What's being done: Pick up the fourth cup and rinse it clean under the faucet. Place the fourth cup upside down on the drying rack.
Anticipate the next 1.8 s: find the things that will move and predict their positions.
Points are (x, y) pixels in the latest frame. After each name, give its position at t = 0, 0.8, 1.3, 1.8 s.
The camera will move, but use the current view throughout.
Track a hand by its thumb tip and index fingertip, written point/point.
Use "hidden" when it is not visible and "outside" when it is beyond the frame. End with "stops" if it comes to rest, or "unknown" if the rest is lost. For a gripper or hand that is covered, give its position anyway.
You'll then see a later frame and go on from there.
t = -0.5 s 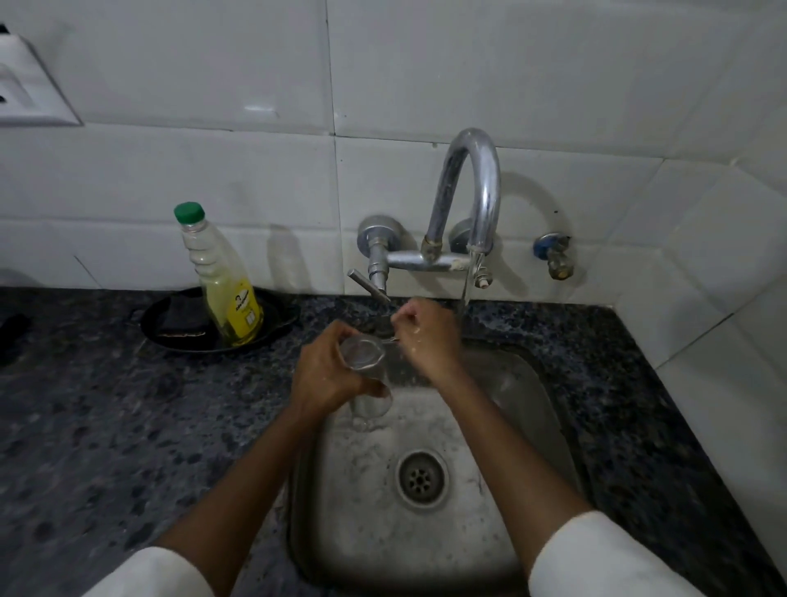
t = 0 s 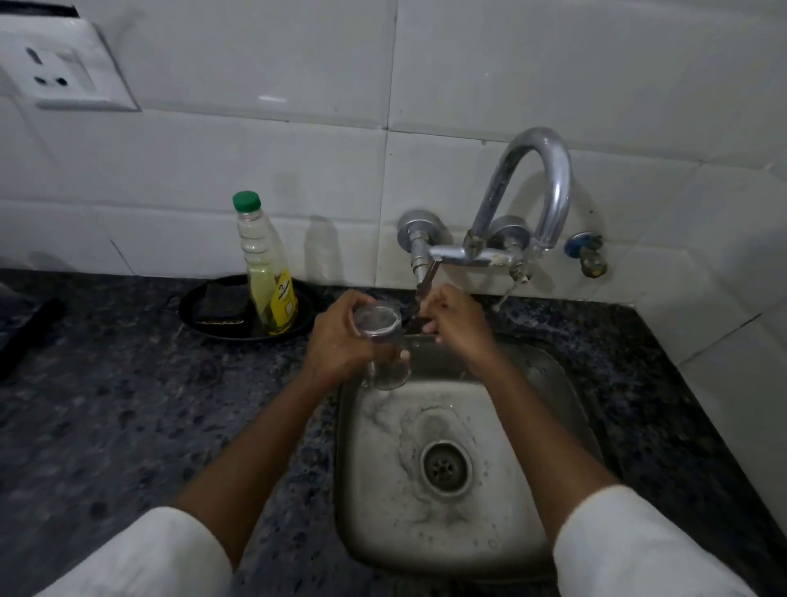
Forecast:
clear glass cup: (382, 346) (393, 410) outside outside
chrome faucet lever handle: (427, 281) (418, 298) hidden hidden
left hand: (408, 356)/(377, 313) (293, 411)/(299, 394) outside outside
right hand: (419, 304)/(419, 305) (372, 454)/(387, 394) outside outside

